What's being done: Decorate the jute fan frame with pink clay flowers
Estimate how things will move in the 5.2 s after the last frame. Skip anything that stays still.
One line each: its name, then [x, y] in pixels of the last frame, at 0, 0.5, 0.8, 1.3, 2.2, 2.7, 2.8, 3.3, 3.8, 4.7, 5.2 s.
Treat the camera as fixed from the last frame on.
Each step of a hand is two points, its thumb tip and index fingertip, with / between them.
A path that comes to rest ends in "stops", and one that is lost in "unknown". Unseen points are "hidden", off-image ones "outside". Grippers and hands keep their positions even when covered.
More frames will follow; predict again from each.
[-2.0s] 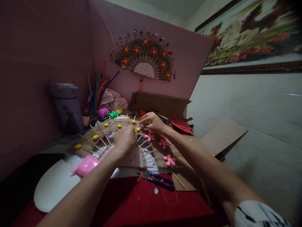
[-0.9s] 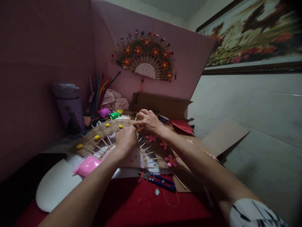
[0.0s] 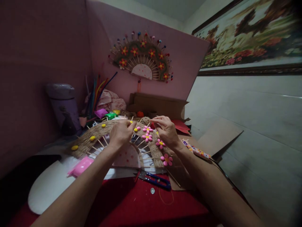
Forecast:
pink clay lump: hidden [145, 137] [147, 138] [150, 136] [150, 139] [147, 139] [146, 141] [146, 141] stops
left hand: [137, 123]/[134, 131] [150, 124]/[151, 127] [155, 125]/[153, 130] [156, 131]/[154, 131] [155, 135]/[152, 131] [157, 130]/[155, 136] [159, 131]/[155, 139] [157, 131]/[154, 138] [157, 128]/[151, 141] [158, 130]/[152, 139] [158, 128]/[154, 138]
right hand: [155, 123]/[149, 121] [146, 139]/[145, 134] [146, 138]/[146, 139] [155, 131]/[155, 133] [153, 137]/[155, 138] [154, 133]/[156, 130] [154, 133]/[155, 131] [155, 133]/[154, 129] [154, 133]/[155, 134] stops

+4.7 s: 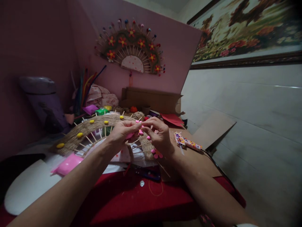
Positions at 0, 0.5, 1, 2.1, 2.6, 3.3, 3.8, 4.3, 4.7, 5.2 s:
pink clay lump: [130, 136] [130, 135] [129, 134] [115, 125] [125, 132] [118, 123] [121, 121] [123, 121] [138, 128] [139, 128]
small pink clay petal: [141, 124] [142, 125] [142, 124] [143, 124] [142, 125] [153, 116] [159, 113] [150, 116] [143, 123] hidden
left hand: [144, 122]/[140, 133] [144, 121]/[142, 131] [143, 122]/[141, 131] [126, 110]/[124, 115] [135, 116]/[139, 124] [125, 118]/[121, 115] [125, 114]/[123, 114] [127, 115]/[127, 115] [142, 123]/[142, 122] [143, 122]/[141, 123]
right hand: [141, 128]/[140, 126] [142, 127]/[141, 126] [141, 128]/[141, 126] [144, 125]/[143, 127] [142, 127]/[141, 127] [152, 118]/[154, 117] [160, 114]/[160, 113] [151, 120]/[150, 116] [145, 125]/[143, 123] [140, 128]/[141, 125]

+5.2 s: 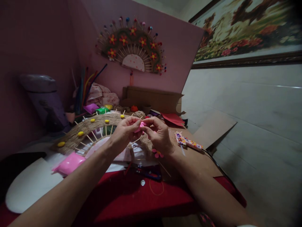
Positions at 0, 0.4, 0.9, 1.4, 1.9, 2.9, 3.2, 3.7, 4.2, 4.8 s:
pink clay lump: [140, 127] [139, 128] [138, 126] [133, 126] [131, 134] stops
left hand: [144, 121]/[142, 122] [145, 120]/[142, 122] [143, 119]/[139, 122] [137, 117]/[136, 119] [144, 120]/[139, 126] [143, 120]/[141, 130] [143, 121]/[139, 125] [145, 122]/[136, 133] [144, 120]/[141, 130] [144, 120]/[140, 131]
right hand: [141, 127]/[142, 124] [143, 125]/[141, 126] [141, 127]/[141, 120] [143, 127]/[145, 129] [146, 122]/[146, 122] [142, 127]/[142, 125] [148, 122]/[147, 122] [141, 127]/[142, 121] stops

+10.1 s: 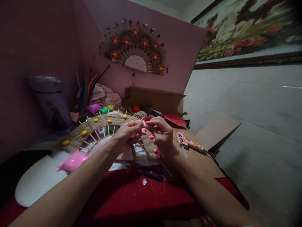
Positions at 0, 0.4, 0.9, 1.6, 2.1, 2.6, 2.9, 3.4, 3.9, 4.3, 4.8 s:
small pink clay petal: [144, 124] [145, 123] [143, 123] [144, 124] [134, 125] stops
left hand: [146, 123]/[143, 129] [147, 123]/[142, 130] [150, 125]/[146, 128] [144, 120]/[141, 127] [124, 129]/[125, 128] [124, 130]/[128, 130] stops
right hand: [146, 125]/[146, 125] [145, 127]/[145, 121] [147, 128]/[144, 125] [146, 127]/[144, 126] [134, 125]/[136, 127] [132, 125]/[134, 126] [131, 124]/[133, 126] [131, 125]/[133, 126] [137, 129]/[131, 128] [138, 131]/[131, 128] [132, 124]/[135, 126]

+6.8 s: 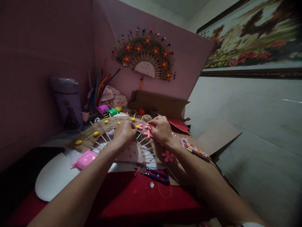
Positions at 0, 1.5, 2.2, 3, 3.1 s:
left hand: [134, 131]/[136, 132] [135, 125]/[135, 127] [136, 126]/[138, 124] stops
right hand: [149, 124]/[147, 124] [142, 126]/[141, 126] [142, 125]/[141, 126] [145, 118]/[143, 119] [146, 118]/[142, 118]

